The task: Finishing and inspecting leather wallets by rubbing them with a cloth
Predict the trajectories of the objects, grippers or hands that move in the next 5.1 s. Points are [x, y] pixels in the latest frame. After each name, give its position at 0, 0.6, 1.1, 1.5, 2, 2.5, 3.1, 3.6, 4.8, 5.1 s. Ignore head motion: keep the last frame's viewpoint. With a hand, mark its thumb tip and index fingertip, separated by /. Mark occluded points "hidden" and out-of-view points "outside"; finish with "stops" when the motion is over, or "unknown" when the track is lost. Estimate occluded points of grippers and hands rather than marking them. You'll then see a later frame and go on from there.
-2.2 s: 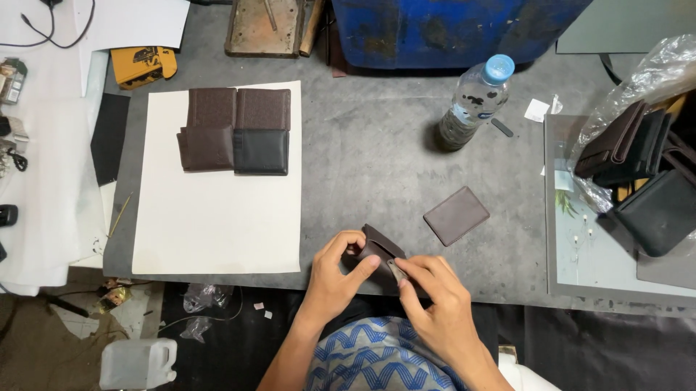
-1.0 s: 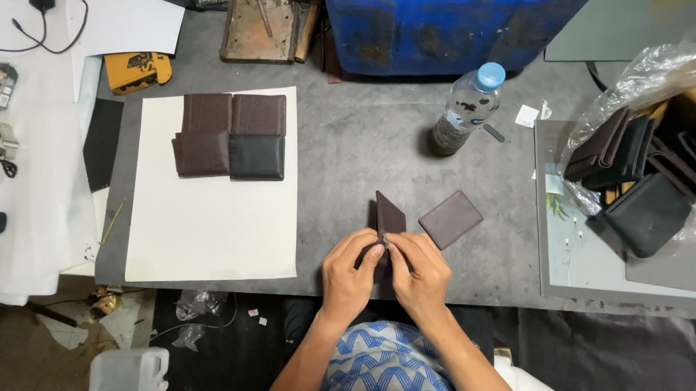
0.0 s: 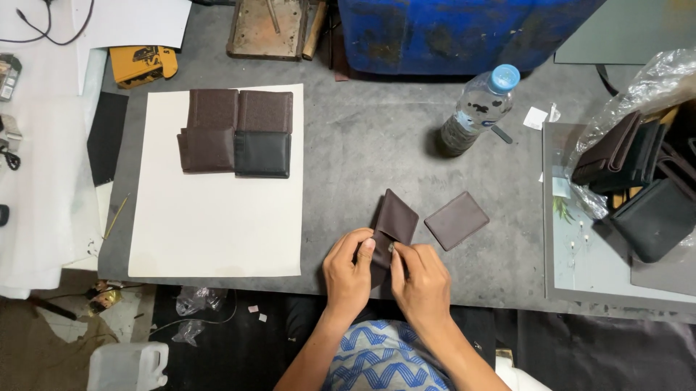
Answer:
dark brown leather bifold wallet: [391, 230] [377, 239] [390, 222] [375, 224] [362, 239] [375, 238] stops
small grey-brown cloth: [391, 249] [408, 268] [405, 248] [399, 247] [446, 240] [464, 227] [506, 178] [472, 196] [464, 212] [487, 211]
clear plastic bottle with blue cap: [476, 112] [476, 112] [476, 112] [476, 112] [476, 112] [476, 112] [483, 118] [399, 164] [420, 160] [451, 98]
left hand: [369, 241]/[373, 236] [352, 235]/[353, 229] [376, 245]/[376, 237] [352, 243]/[353, 242] [348, 214]/[358, 212] [370, 200]/[375, 184] [484, 143]/[486, 89] [408, 201]/[441, 152] [418, 186]/[436, 141] [475, 117]/[449, 72]
right hand: [397, 250]/[395, 246] [414, 271]/[413, 272] [410, 251]/[409, 246] [403, 254]/[396, 248] [459, 244]/[452, 228] [468, 226]/[463, 218] [513, 181]/[505, 167] [473, 191]/[463, 190] [470, 207]/[467, 202] [491, 217]/[485, 206]

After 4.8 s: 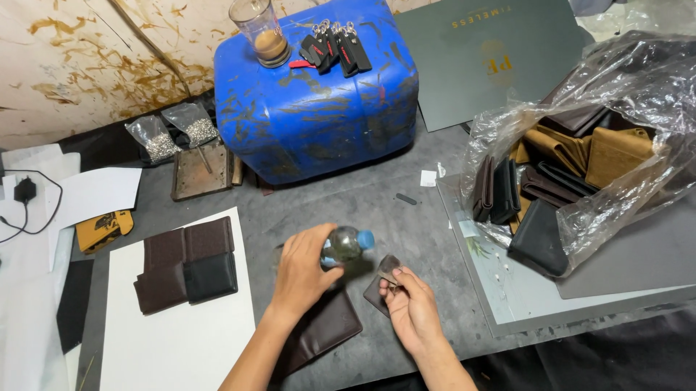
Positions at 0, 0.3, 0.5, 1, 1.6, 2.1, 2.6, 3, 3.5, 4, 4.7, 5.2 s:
dark brown leather bifold wallet: [319, 331] [319, 331] [319, 331] [319, 331] [333, 323] [306, 324] [304, 327] [302, 329] [306, 323] [309, 330] [315, 338] [310, 334]
small grey-brown cloth: [389, 278] [411, 271] [426, 278] [400, 300] [366, 307] [353, 299] [324, 320] [322, 320] [300, 354] [322, 306] [306, 306] [311, 312]
clear plastic bottle with blue cap: [332, 248] [336, 193] [336, 182] [336, 193] stops
left hand: [339, 269]/[335, 230] [358, 203]/[327, 176] [357, 189]/[324, 161] [309, 240]/[302, 221] [327, 332]/[334, 317] [247, 318]/[285, 287] [250, 330]/[290, 287] [246, 334]/[288, 290] [248, 337]/[291, 292] [262, 332]/[302, 289] [267, 333]/[317, 284] [252, 332]/[303, 289]
right hand: [393, 272]/[389, 269] [414, 276]/[409, 267] [430, 281]/[426, 270] [404, 303]/[401, 290] [369, 306]/[361, 300] [361, 299]/[354, 291] [335, 322]/[326, 310] [335, 324]/[325, 311] [311, 359]/[302, 349] [333, 309]/[325, 299] [318, 308]/[310, 297] [325, 311]/[313, 304]

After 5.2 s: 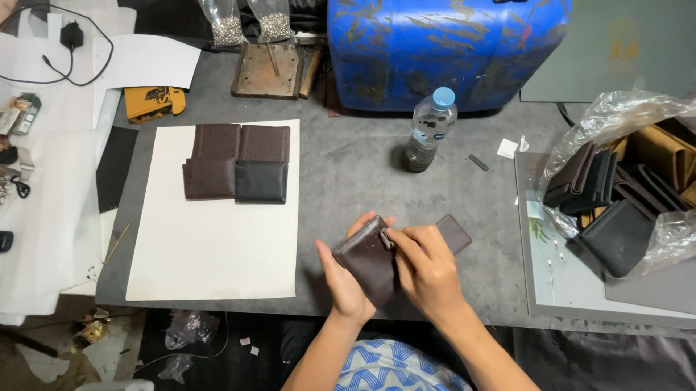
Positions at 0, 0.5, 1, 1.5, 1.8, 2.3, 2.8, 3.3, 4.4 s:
dark brown leather bifold wallet: [369, 260] [368, 257] [371, 255] [376, 240] [377, 247] [358, 239] [354, 250] [361, 243] [347, 241]
small grey-brown cloth: [386, 238] [386, 239] [359, 252] [361, 264] [357, 242] [348, 278] [366, 250] [340, 263] [375, 254]
left hand: [317, 241]/[373, 215] [311, 233]/[373, 209] [329, 236]/[387, 211] [317, 233]/[383, 202] [322, 233]/[389, 202] [292, 224]/[353, 187] [298, 244]/[351, 206] [305, 247]/[362, 204] [311, 243]/[375, 224]
right hand: [399, 241]/[391, 230] [399, 241]/[389, 232] [376, 254]/[364, 244] [372, 262]/[363, 258] [371, 238]/[357, 234] [368, 281]/[351, 276] [380, 257]/[374, 244] [353, 265]/[340, 262] [387, 259]/[380, 248]

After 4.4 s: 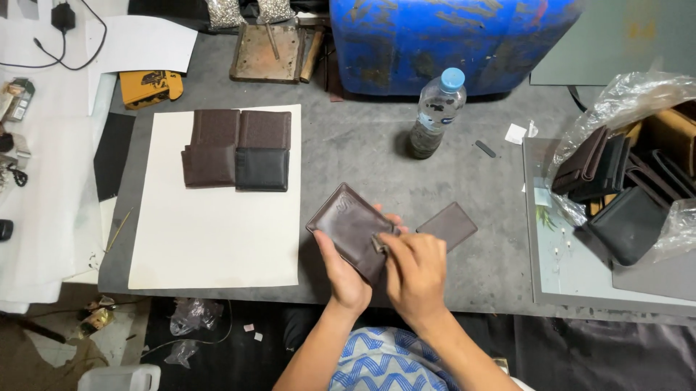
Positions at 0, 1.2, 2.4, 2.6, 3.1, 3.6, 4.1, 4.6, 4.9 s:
dark brown leather bifold wallet: [351, 230] [351, 228] [351, 237] [345, 233] [352, 237] [349, 241] [350, 253] [349, 246] [350, 240]
small grey-brown cloth: [380, 243] [368, 264] [390, 232] [375, 248] [365, 265] [372, 250] [384, 250] [367, 261] [353, 261]
left hand: [314, 232]/[380, 213] [309, 236]/[369, 210] [303, 242]/[362, 202] [302, 247]/[362, 205] [294, 230]/[355, 204] [305, 230]/[360, 207] [301, 232]/[351, 214] [303, 227]/[361, 215] [306, 225]/[378, 214]
right hand: [392, 248]/[385, 237] [383, 272]/[370, 257] [402, 233]/[396, 226] [384, 253]/[375, 245] [377, 274]/[368, 261] [387, 259]/[374, 247] [399, 252]/[389, 244] [384, 265]/[370, 256] [365, 266]/[351, 257]

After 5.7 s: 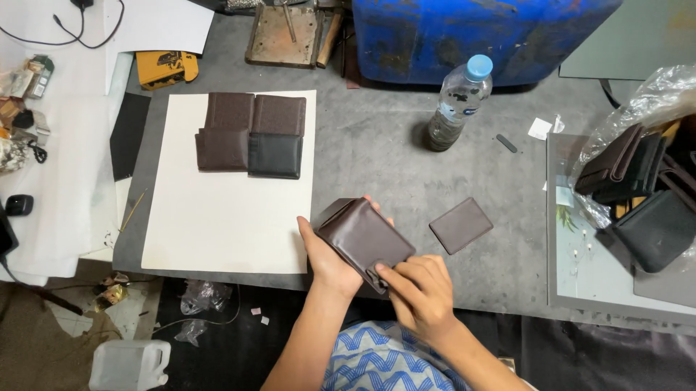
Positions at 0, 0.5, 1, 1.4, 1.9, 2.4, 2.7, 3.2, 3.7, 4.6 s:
dark brown leather bifold wallet: [364, 240] [365, 230] [364, 232] [368, 234] [381, 231] [375, 228] [376, 228] [364, 237] [368, 235] [369, 232]
small grey-brown cloth: [376, 278] [376, 267] [389, 248] [382, 256] [365, 264] [368, 243] [368, 241] [395, 253] [365, 282] [389, 284]
left hand: [299, 215]/[366, 200] [304, 214]/[364, 190] [307, 223]/[369, 193] [314, 225]/[376, 195] [320, 213]/[386, 190] [325, 233]/[388, 198] [329, 230]/[394, 198] [307, 217]/[372, 195] [316, 221]/[378, 197] [319, 209]/[382, 192]
right hand: [394, 275]/[382, 266] [396, 277]/[379, 265] [401, 259]/[391, 241] [398, 261]/[386, 248] [376, 276]/[364, 261] [381, 256]/[368, 240] [384, 257]/[367, 240] [415, 256]/[397, 246] [380, 293]/[367, 276] [404, 285]/[391, 279]

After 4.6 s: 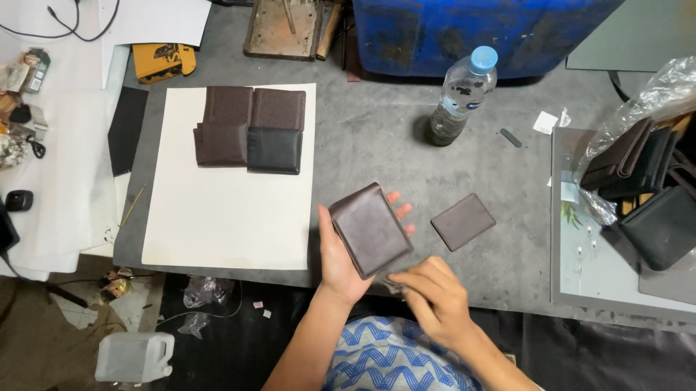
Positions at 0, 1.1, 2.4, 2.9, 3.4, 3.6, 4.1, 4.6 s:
dark brown leather bifold wallet: [371, 229] [394, 275] [395, 279] [394, 278] [395, 285] [386, 273] [390, 281] [393, 263]
small grey-brown cloth: [390, 282] [425, 232] [401, 233] [390, 245] [414, 217] [393, 264] [426, 232] [406, 246]
left hand: [319, 205]/[384, 188] [383, 226]/[427, 260] [381, 230]/[422, 258] [367, 231]/[400, 235] [384, 237]/[425, 270] [367, 228]/[404, 240] [376, 235]/[421, 258] [359, 225]/[404, 225]
right hand: [406, 283]/[393, 277] [432, 230]/[421, 228] [411, 249]/[403, 231] [402, 283]/[391, 240] [428, 234]/[417, 216] [399, 282]/[389, 267] [447, 251]/[429, 231] [413, 263]/[406, 242]

